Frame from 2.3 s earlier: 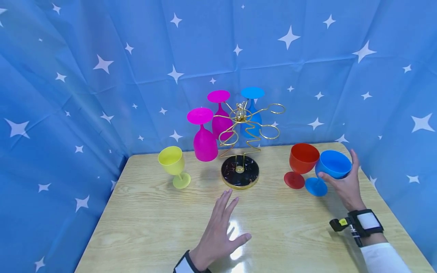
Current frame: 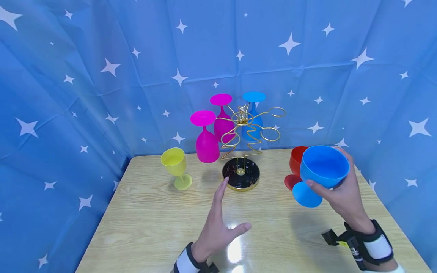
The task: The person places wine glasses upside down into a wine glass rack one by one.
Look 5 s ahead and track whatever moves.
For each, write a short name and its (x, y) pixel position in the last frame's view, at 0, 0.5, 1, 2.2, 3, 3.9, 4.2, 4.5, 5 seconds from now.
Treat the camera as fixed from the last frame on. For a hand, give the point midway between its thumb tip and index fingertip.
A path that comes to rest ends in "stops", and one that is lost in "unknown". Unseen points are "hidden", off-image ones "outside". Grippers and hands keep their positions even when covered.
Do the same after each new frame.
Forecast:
blue plastic wine glass: (322, 173) (298, 175) (279, 182) (258, 190) (241, 184) (236, 186) (237, 186) (240, 187) (244, 194)
left hand: (237, 200) (241, 192) (250, 185) (256, 186) (244, 183) (243, 190) (245, 191) (247, 196) (250, 207)
right hand: (318, 164) (294, 168) (274, 175) (253, 182) (256, 182) (256, 184) (253, 184) (251, 186) (249, 186)

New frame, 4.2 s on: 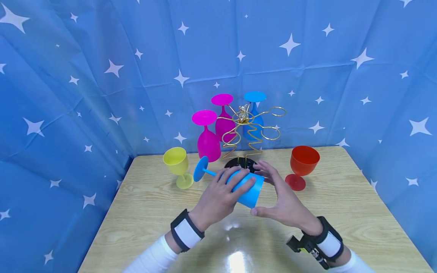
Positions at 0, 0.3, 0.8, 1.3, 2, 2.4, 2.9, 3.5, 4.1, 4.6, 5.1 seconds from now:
blue plastic wine glass: (238, 184) (240, 185) (244, 192) (246, 194) (251, 195) (252, 190) (258, 182) (261, 180) (263, 180) (268, 182) (281, 174)
left hand: (246, 190) (247, 194) (250, 205) (250, 210) (254, 213) (254, 211) (255, 208) (252, 208) (241, 191) (240, 195) (240, 198)
right hand: (253, 182) (251, 184) (249, 184) (247, 190) (246, 191) (248, 186) (255, 179) (257, 178) (260, 179) (263, 182) (274, 173)

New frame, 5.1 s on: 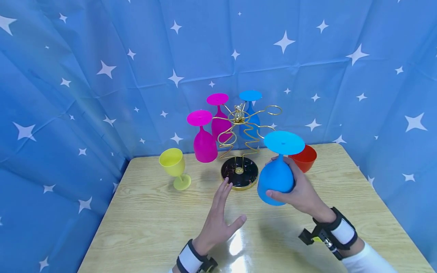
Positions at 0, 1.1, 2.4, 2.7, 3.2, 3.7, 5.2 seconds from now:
blue plastic wine glass: (277, 173) (288, 140) (268, 133) (263, 130) (262, 130) (263, 131) (273, 131)
left hand: (237, 198) (237, 178) (234, 155) stops
right hand: (270, 173) (283, 139) (262, 132) (258, 131) (257, 130) (258, 131) (269, 130)

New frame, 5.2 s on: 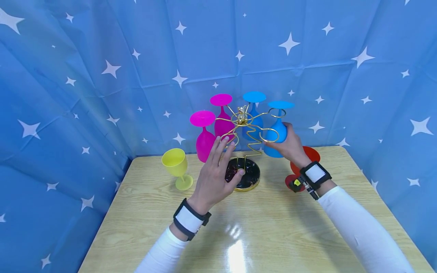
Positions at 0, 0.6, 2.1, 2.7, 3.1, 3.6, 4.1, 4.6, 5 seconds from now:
left hand: (237, 157) (237, 156) (238, 165) (236, 185) (235, 192) (213, 188) (177, 171) (172, 163) (174, 161)
right hand: (272, 131) (273, 133) (282, 142) (275, 170) (268, 184) (254, 195) (237, 196) (226, 197) (220, 200)

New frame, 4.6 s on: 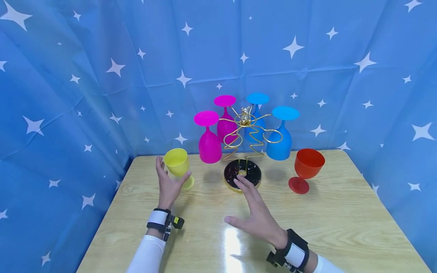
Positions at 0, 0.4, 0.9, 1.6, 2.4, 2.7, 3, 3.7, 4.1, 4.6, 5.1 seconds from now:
yellow plastic wine glass: (179, 167) (179, 166) (178, 166) (188, 174) (222, 186) (235, 188) (246, 190) (255, 194) (254, 193) (247, 191) (245, 191)
left hand: (174, 163) (176, 160) (176, 161) (188, 168) (222, 180) (236, 181) (246, 185) (254, 190) (253, 190) (248, 190) (253, 194)
right hand: (229, 197) (223, 200) (222, 200) (231, 192) (244, 188) (248, 187) (251, 186) (254, 186) (254, 186) (255, 187) (251, 189)

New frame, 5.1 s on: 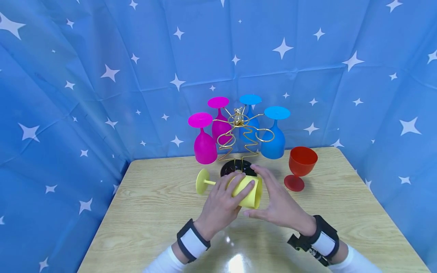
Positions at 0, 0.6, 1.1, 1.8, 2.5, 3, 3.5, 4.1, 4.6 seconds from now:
yellow plastic wine glass: (238, 189) (241, 191) (241, 188) (241, 189) (244, 184) (246, 183) (246, 183) (242, 189) (238, 191)
left hand: (247, 192) (253, 198) (254, 202) (252, 202) (248, 198) (236, 200) (230, 192) (239, 192) (242, 195)
right hand: (245, 188) (243, 190) (242, 190) (243, 191) (244, 190) (245, 189) (243, 189) (240, 195) (238, 200)

